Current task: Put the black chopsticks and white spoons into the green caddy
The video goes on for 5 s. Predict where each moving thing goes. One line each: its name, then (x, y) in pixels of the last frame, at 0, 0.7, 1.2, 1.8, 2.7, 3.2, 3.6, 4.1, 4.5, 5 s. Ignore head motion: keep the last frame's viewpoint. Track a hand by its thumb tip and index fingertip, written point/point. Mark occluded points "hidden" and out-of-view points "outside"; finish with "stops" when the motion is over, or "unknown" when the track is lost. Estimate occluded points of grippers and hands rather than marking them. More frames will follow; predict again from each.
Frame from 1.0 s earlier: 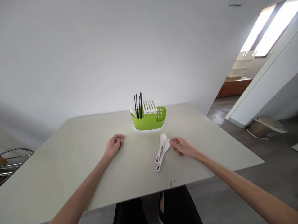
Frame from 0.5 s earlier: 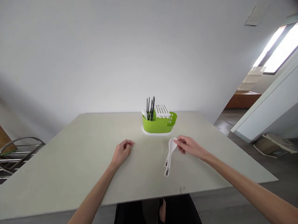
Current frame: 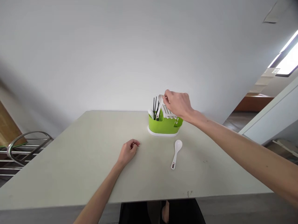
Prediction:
white plastic spoon: (176, 153) (176, 153) (176, 153) (173, 157) (158, 114) (156, 117) stops
green utensil caddy: (165, 124) (165, 124) (165, 124) (165, 124) (165, 124) (165, 124) (165, 124) (165, 124) (166, 123) (182, 120)
right hand: (164, 97)/(166, 99) (151, 115)/(152, 114) (164, 127)/(168, 131) (175, 144)/(176, 148) (162, 108)/(162, 111) (159, 114)/(159, 116) (159, 120)/(157, 116) (179, 129)/(180, 119) (177, 135)/(176, 124) (193, 129)/(193, 120)

